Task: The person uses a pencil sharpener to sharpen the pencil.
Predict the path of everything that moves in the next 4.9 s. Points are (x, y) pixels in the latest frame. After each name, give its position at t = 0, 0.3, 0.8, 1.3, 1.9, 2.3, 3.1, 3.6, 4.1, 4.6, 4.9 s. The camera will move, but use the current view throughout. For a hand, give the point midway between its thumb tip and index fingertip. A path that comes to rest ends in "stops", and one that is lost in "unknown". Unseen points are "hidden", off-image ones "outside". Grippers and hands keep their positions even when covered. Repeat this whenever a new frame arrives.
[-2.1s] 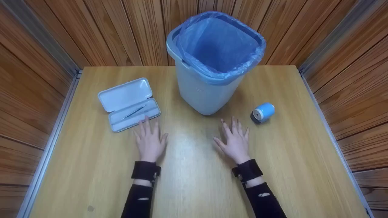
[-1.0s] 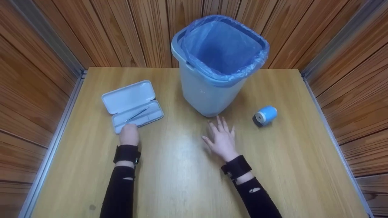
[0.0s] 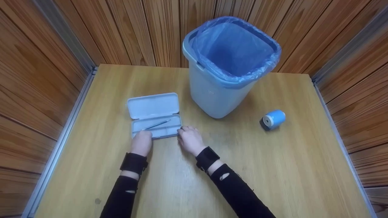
light blue hinged pencil case: (155, 116) (158, 119) (163, 123) (166, 124) stops
dark pencil: (156, 125) (156, 125) (156, 125) (156, 125) (171, 128) (172, 127) (174, 125) (179, 126) (184, 125) (187, 127) (188, 129)
blue hand-crank pencil sharpener: (273, 120) (273, 120) (273, 120) (273, 120) (273, 120) (273, 120) (273, 120) (273, 120) (271, 121) (272, 120) (265, 122)
left hand: (151, 138) (152, 140) (156, 144) (163, 136) (164, 130) (166, 130) (171, 129) (176, 132) (176, 131) (177, 132) (180, 133)
right hand: (182, 136) (184, 138) (189, 142) (192, 145) (190, 146) (190, 146) (189, 147) (211, 143) (270, 120) (272, 118) (264, 122)

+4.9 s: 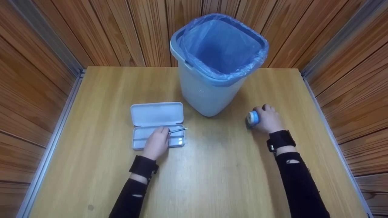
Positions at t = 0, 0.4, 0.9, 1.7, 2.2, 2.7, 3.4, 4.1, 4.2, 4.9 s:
dark pencil: (173, 131) (180, 131) (199, 131) (209, 132) (210, 132) (213, 132) (215, 131) (206, 132) stops
blue hand-crank pencil sharpener: (256, 118) (240, 125) (228, 132) (227, 132) (226, 132) (227, 132) (227, 132) (230, 132) stops
left hand: (173, 133) (179, 133) (195, 134) (206, 134) (206, 134) (209, 134) (213, 133) (235, 133) stops
right hand: (255, 118) (239, 126) (227, 132) (228, 134) (228, 135) (227, 134) (227, 134) (248, 139) (247, 140) (248, 134)

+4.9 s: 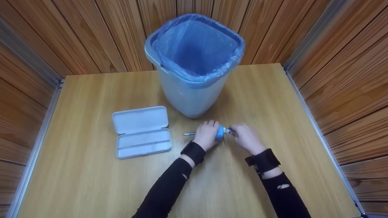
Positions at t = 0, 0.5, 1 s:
right hand: (233, 133) (232, 126) (229, 121)

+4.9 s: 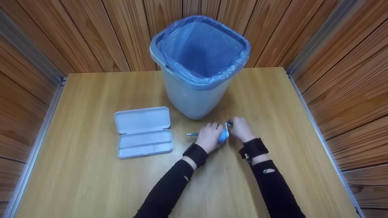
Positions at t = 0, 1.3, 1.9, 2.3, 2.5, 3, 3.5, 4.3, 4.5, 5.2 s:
right hand: (232, 127) (234, 149) (235, 148) (238, 139) (237, 135) (235, 128) (231, 126) (231, 137) (232, 140) (235, 150)

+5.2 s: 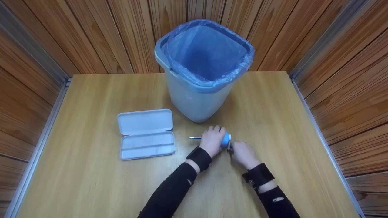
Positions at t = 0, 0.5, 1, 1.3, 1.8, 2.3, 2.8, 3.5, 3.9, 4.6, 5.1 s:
right hand: (237, 153) (237, 153) (239, 145) (240, 141) (238, 134) (237, 130) (236, 130) (233, 139) (235, 145) (237, 154) (240, 142)

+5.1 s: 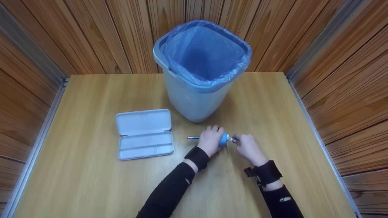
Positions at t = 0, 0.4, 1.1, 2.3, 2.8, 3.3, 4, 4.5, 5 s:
right hand: (238, 142) (236, 133) (233, 128) (233, 150) (236, 151) (237, 142) (235, 130) (231, 129) (231, 141)

